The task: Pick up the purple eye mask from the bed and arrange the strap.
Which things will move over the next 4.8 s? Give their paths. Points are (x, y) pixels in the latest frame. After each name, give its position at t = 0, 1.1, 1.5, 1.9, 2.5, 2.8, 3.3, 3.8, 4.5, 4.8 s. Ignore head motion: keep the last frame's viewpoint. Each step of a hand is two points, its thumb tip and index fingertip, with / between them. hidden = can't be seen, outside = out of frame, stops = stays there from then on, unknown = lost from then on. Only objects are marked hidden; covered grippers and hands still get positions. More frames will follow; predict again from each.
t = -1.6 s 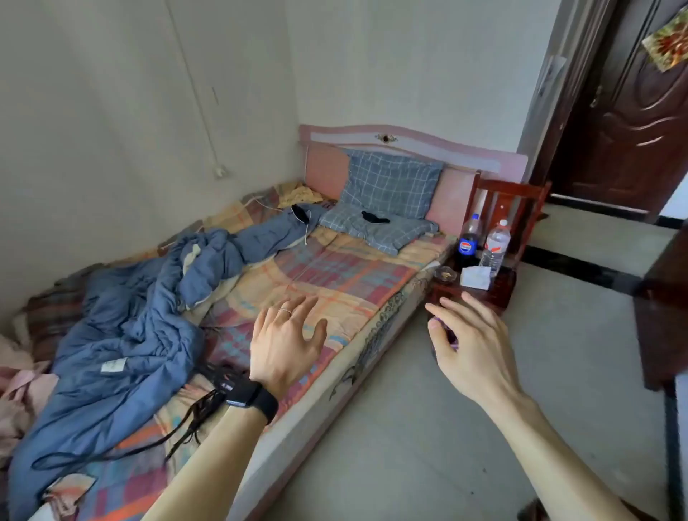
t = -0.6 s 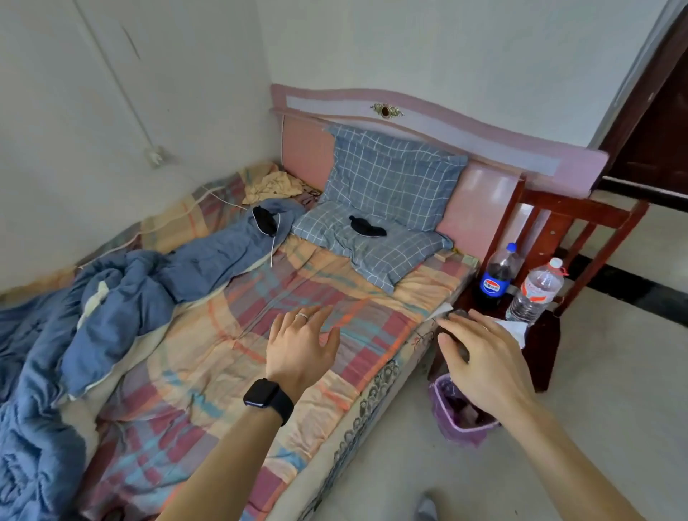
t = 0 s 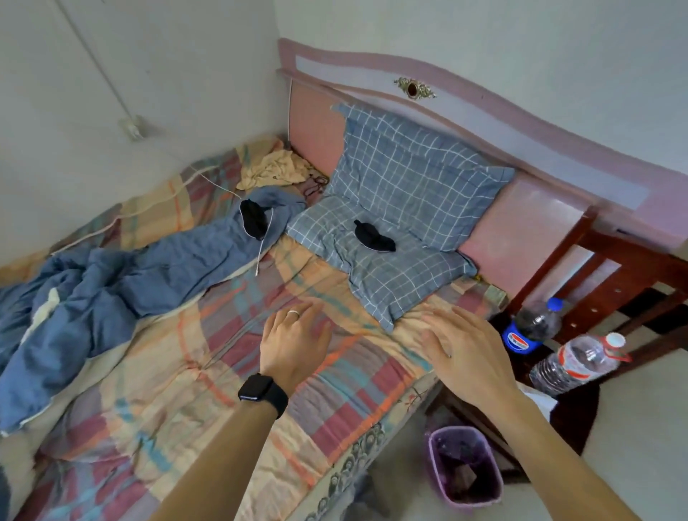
purple eye mask with black lining: (374, 237) (374, 237) (369, 233) (344, 258) (203, 299) (181, 312) (173, 310) (201, 309) (156, 320) (136, 363)
left hand: (327, 325)/(320, 306) (364, 264)/(357, 254) (364, 272)/(360, 262) (343, 249)/(329, 249) (202, 297)/(196, 295) (174, 308)/(169, 301) (157, 302)/(154, 299) (200, 285)/(199, 274) (132, 331)/(137, 320) (110, 380)/(110, 369)
right hand: (430, 331)/(423, 324) (381, 249)/(382, 240) (386, 242)/(382, 244) (352, 258)/(349, 261) (289, 273)/(290, 276) (258, 264)/(249, 269) (258, 269)/(245, 261) (183, 280)/(188, 279) (180, 309)/(181, 319) (169, 342)/(160, 341)

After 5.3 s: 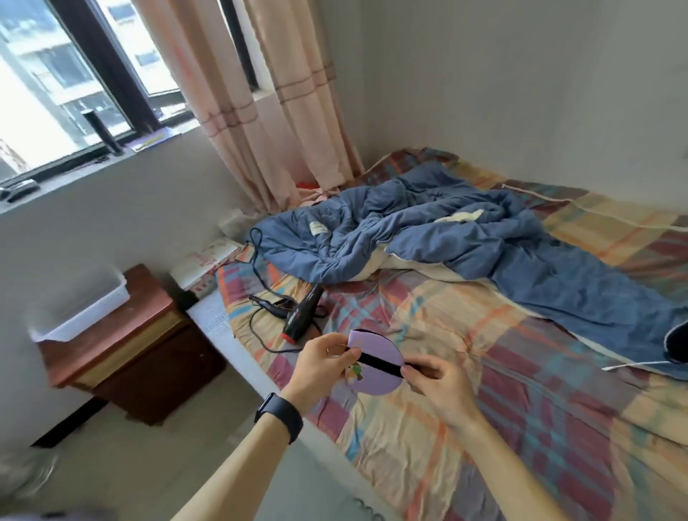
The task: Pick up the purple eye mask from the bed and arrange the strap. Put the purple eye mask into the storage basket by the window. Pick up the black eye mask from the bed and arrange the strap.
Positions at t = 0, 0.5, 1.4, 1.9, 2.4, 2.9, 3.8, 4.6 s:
purple eye mask with black lining: (373, 363) (136, 393) outside outside (9, 298) (19, 303) outside hidden
left hand: (359, 349)/(358, 350) (154, 388)/(158, 385) outside outside (9, 322)/(5, 311) (24, 326)/(23, 315) (39, 294)/(66, 267) (100, 483)/(139, 454)
right hand: (403, 373)/(401, 364) (206, 362)/(202, 364) outside (22, 285)/(22, 287) (60, 303)/(62, 305) (70, 305)/(80, 303) (20, 315)/(47, 308) outside

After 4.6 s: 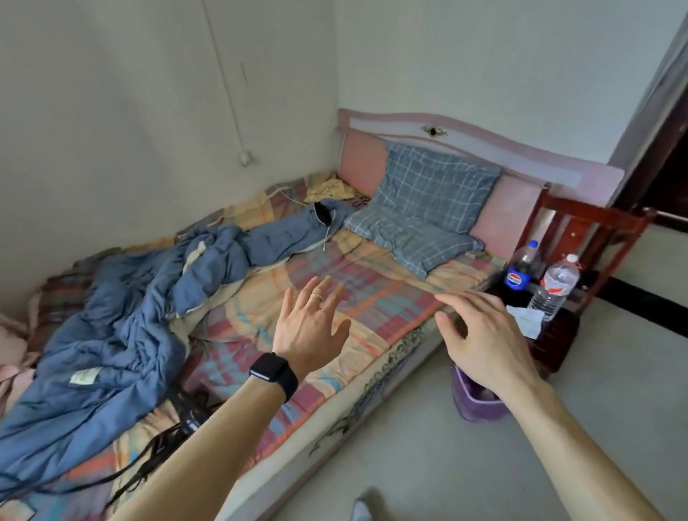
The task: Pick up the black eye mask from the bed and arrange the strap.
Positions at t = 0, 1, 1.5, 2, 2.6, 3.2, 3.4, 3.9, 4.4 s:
black and pink eye mask: (323, 214) (323, 214) (323, 214) (323, 214) (327, 206) (353, 211) (351, 220) (312, 232) (314, 233)
left hand: (350, 317)/(342, 277) (360, 197)/(354, 185) (349, 209)/(342, 203) (335, 216)/(328, 215) (325, 206)/(326, 204) (344, 209)/(342, 212) (341, 214)/(340, 213) (305, 215)/(306, 225) (308, 220)/(303, 224)
right hand: (444, 314)/(442, 299) (405, 197)/(404, 194) (381, 210)/(378, 210) (365, 232)/(360, 223) (355, 225)/(357, 221) (360, 215)/(357, 209) (355, 225)/(352, 225) (346, 225)/(341, 227) (350, 203)/(350, 202)

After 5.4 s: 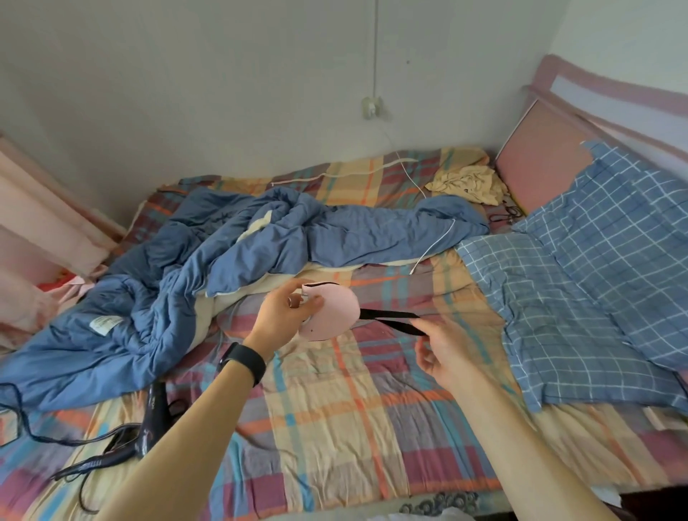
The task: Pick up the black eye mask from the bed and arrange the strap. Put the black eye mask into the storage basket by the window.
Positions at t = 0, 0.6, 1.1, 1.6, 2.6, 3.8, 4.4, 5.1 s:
black and pink eye mask: (329, 312) (344, 329) (351, 359) (357, 336) (317, 322) hidden hidden outside
left hand: (325, 297)/(322, 288) (339, 319)/(341, 309) (363, 341)/(352, 312) (346, 328)/(334, 321) (293, 314)/(296, 314) unknown
right hand: (412, 324)/(420, 324) (384, 295)/(380, 300) (354, 326)/(357, 333) (356, 313)/(362, 322) (347, 322)/(348, 318) unknown

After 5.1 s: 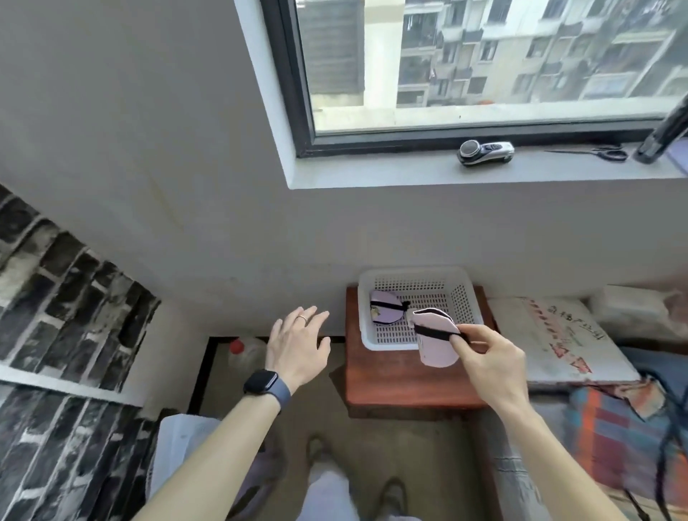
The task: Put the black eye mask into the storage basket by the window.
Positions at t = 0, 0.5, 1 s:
black and pink eye mask: (435, 337) (428, 304) (422, 302)
left hand: (326, 335)/(324, 310) (358, 306)/(360, 289) (366, 304)/(360, 278)
right hand: (453, 336)/(451, 329) (442, 300)/(444, 300) (437, 296)/(435, 298)

